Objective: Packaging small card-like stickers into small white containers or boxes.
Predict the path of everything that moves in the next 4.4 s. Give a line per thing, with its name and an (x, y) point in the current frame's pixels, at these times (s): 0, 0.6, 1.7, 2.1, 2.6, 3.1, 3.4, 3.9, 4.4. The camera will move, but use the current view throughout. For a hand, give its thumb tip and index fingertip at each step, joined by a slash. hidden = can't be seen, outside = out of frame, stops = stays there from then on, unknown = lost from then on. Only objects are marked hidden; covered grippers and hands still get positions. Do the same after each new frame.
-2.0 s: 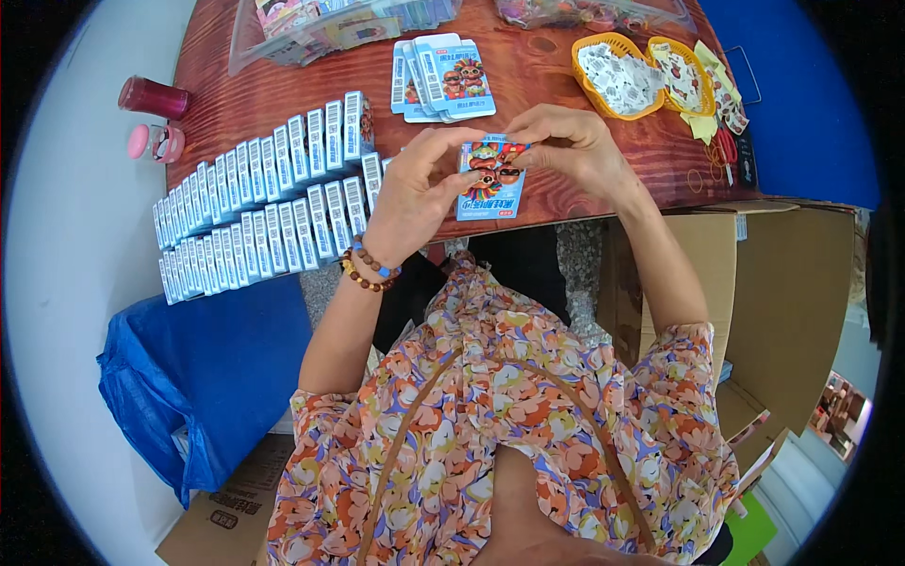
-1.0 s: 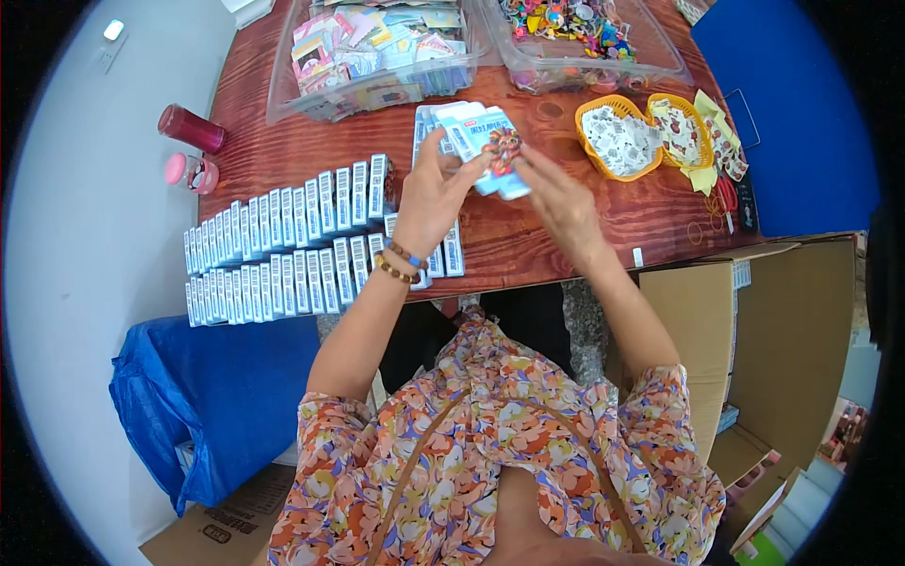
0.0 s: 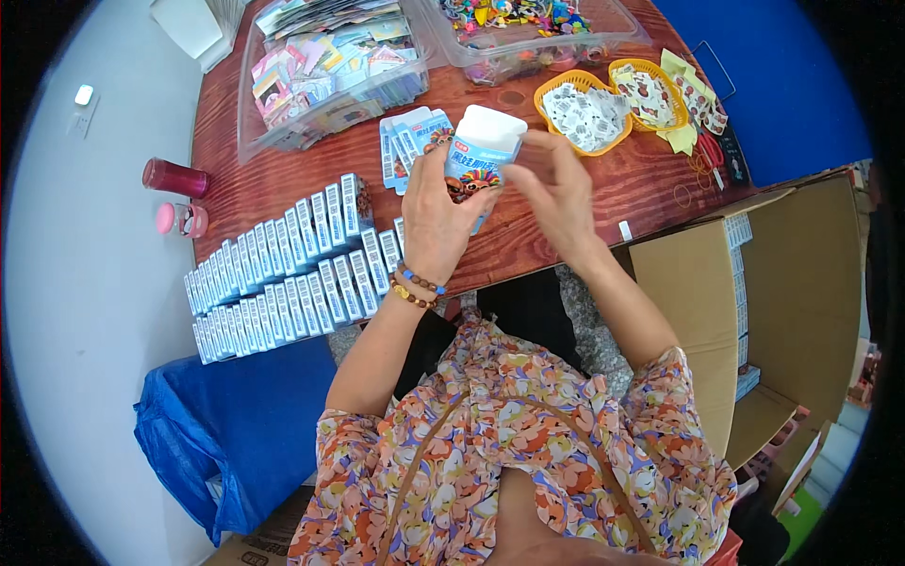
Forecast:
blue cartoon-printed box: (479, 158) (476, 214) (481, 225) (480, 225) (408, 180) (339, 166) (346, 142) (410, 140) (407, 136)
pale green card packet: hidden hidden hidden hidden hidden hidden (387, 15) (429, 116) hidden
left hand: (493, 196)/(450, 149) (470, 220)/(454, 173) (475, 229)/(458, 172) (477, 225)/(466, 181) (443, 188)/(353, 125) (373, 176)/(316, 152) (371, 162)/(322, 140) (423, 162)/(360, 107) (428, 163)/(370, 111)
right hand: (514, 161)/(522, 133) (500, 180)/(493, 174) (500, 200)/(478, 167) (502, 194)/(481, 170) (412, 146)/(400, 154) (393, 33)/(400, 37) (397, 3)/(408, 6) (437, 88)/(451, 92) (518, 20)/(520, 16)

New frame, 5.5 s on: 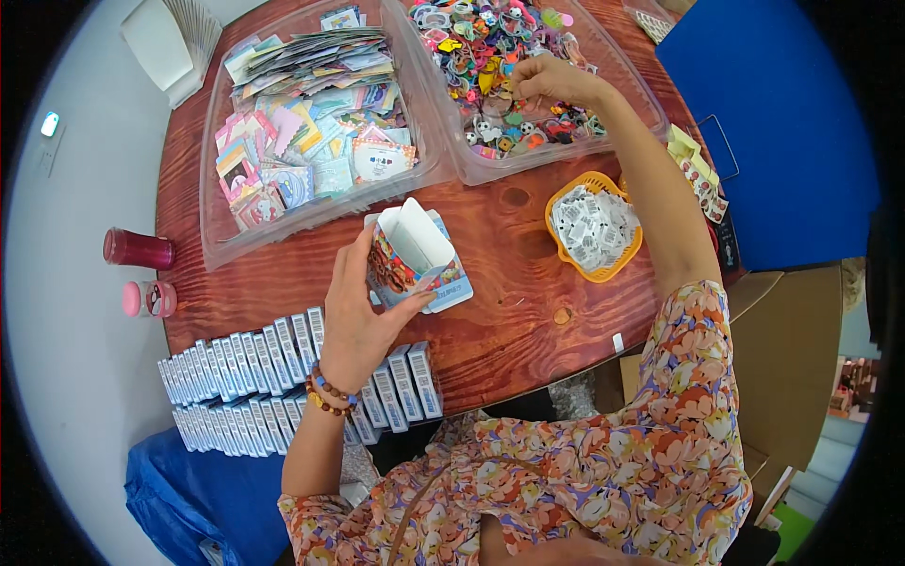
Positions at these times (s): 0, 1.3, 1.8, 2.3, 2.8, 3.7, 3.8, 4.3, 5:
blue cartoon-printed box: (409, 255) (473, 258) (501, 259) (509, 276) (517, 297) (536, 272) (538, 270) (551, 271) (528, 274)
small green trinket: hidden (500, 265) (515, 237) hidden hidden hidden hidden hidden hidden
small white packet: hidden hidden hidden hidden hidden (612, 199) (616, 203) (570, 256) hidden
left hand: (427, 296)/(373, 223) (501, 296)/(446, 233) (505, 300)/(468, 238) (517, 314)/(483, 249) (522, 338)/(496, 271) (534, 311)/(507, 246) (534, 309)/(506, 244) (552, 306)/(528, 245) (526, 309)/(498, 249)
right hand: (517, 94)/(516, 97) (515, 256)/(505, 238) (528, 241)/(524, 230) (589, 212)/(585, 200) (586, 202)/(588, 199) (612, 206)/(610, 199) (614, 209)/(610, 206) (582, 250)/(576, 248) (643, 175)/(653, 168)

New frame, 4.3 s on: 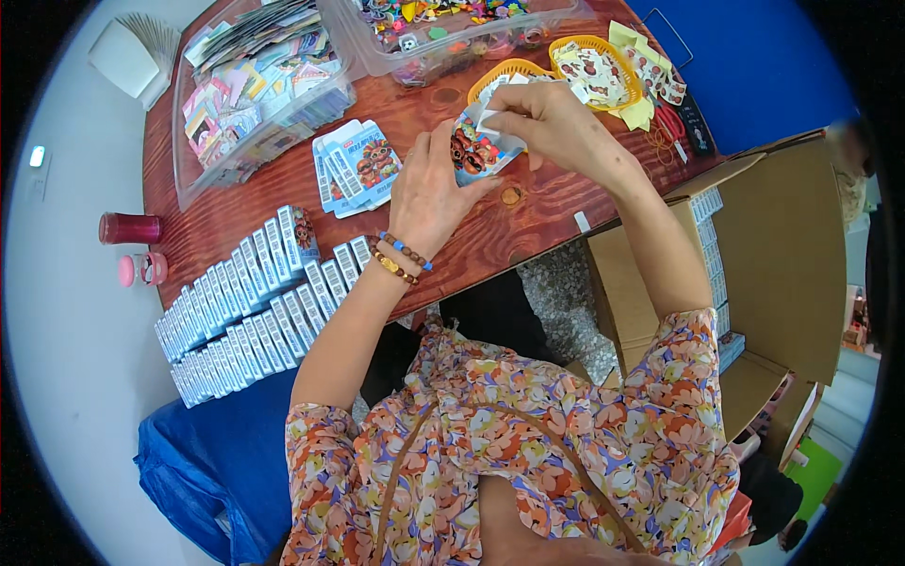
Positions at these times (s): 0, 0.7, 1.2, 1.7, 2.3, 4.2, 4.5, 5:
blue cartoon-printed box: (481, 146) (462, 152) (458, 157) (452, 151) (386, 159) (398, 269) (405, 282) (416, 276)
small cartoon sticker card: hidden hidden (616, 66) (563, 52) hidden hidden hidden hidden
left hand: (492, 183)/(450, 124) (466, 190)/(422, 134) (468, 196)/(423, 138) (466, 193)/(415, 137) (434, 181)/(361, 139) (402, 267)/(373, 204) (410, 282)/(387, 211) (417, 272)/(403, 220)
right hand: (498, 113)/(496, 115) (587, 69)/(598, 62) (608, 58)/(616, 67) (575, 47)/(580, 65) (446, 164)/(441, 132) (430, 226)/(402, 213) (438, 235)/(411, 222) (449, 250)/(419, 228)

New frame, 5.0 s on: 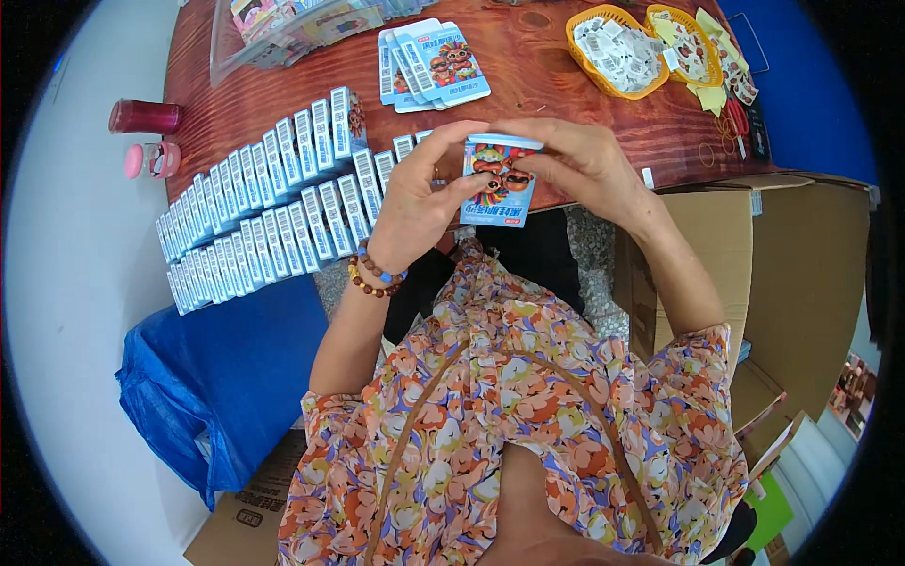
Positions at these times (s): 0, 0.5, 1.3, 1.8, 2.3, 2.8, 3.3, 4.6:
blue cartoon-printed box: (499, 181) (504, 186) (468, 193) (459, 175) stops
blue cartoon-printed box: (450, 62) (450, 62) (451, 65) (478, 46) (497, 39) (474, 35) (479, 57) (486, 138)
left hand: (489, 182)/(485, 123) (499, 189)/(497, 149) (470, 154)/(456, 127) (478, 95)/(422, 32) (498, 100)/(447, 23) (486, 87)/(433, 33) (484, 79)/(445, 41) (470, 149)/(452, 82)
right hand: (527, 166)/(502, 134) (537, 169)/(520, 149) (444, 72)/(482, 48) (501, 56)/(508, 64) (526, 9)/(520, 16) (527, 15)/(525, 8) (514, 57)/(518, 18) (512, 81)/(486, 68)

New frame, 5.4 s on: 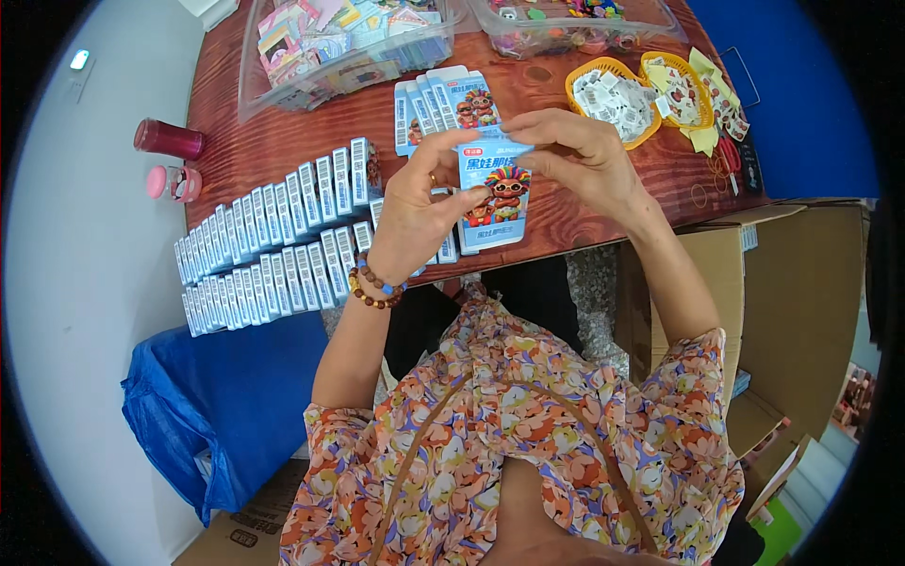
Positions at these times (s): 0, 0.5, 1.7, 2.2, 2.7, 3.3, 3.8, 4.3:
blue cartoon-printed box: (493, 192) (487, 105) (361, 122) (437, 130) (478, 132) (529, 120) stops
pale blue card packet: hidden hidden (360, 20) (452, 110) (479, 124) hidden hidden hidden
small white packet: hidden hidden hidden hidden (580, 93) (554, 104) hidden hidden
left hand: (484, 193)/(474, 137) (460, 157)/(396, 100) (388, 156)/(326, 121) (450, 165)/(399, 94) (492, 174)/(441, 112) (524, 161)/(496, 98) stops
right hand: (529, 156)/(507, 126) (512, 94)/(498, 92) outside (458, 87)/(441, 67) (591, 94)/(596, 92) (564, 97)/(562, 100) (626, 62)/(615, 55) (666, 80)/(669, 81)

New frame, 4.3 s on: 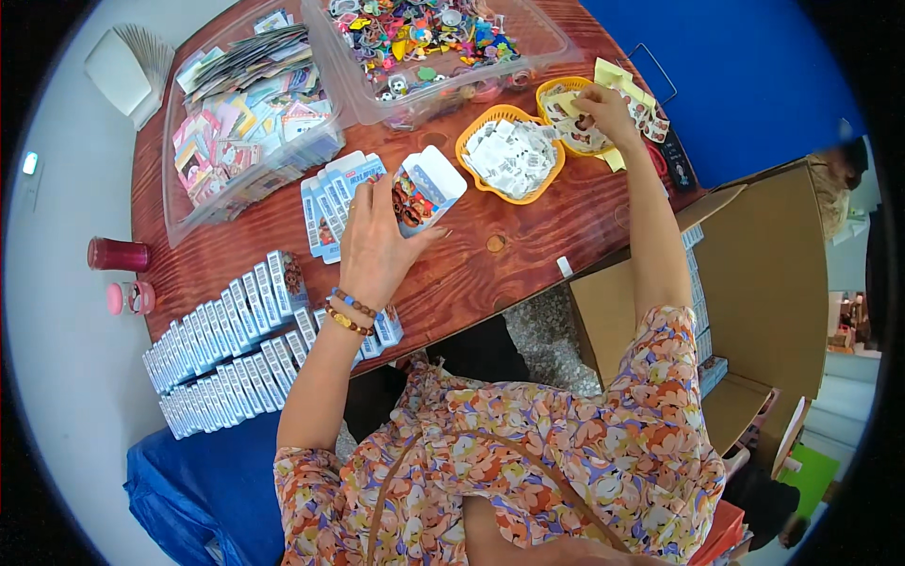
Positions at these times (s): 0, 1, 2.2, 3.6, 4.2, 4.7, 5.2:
blue cartoon-printed box: (424, 191) (392, 195) (396, 201) (412, 268) (410, 295) (408, 297) (407, 308)
small plastic trinket: hidden (404, 70) (386, 168) hidden hidden hidden hidden
left hand: (433, 234)/(391, 177) (400, 231)/(355, 176) (413, 233)/(359, 182) (388, 260)/(386, 235) (394, 284)/(371, 254) (396, 288)/(371, 250) (390, 290)/(390, 261)
right hand: (571, 105)/(575, 105) (405, 73)/(408, 69) (390, 166)/(386, 150) (426, 227)/(415, 218) (418, 253)/(399, 247) (420, 253)/(398, 247) (430, 283)/(403, 263)

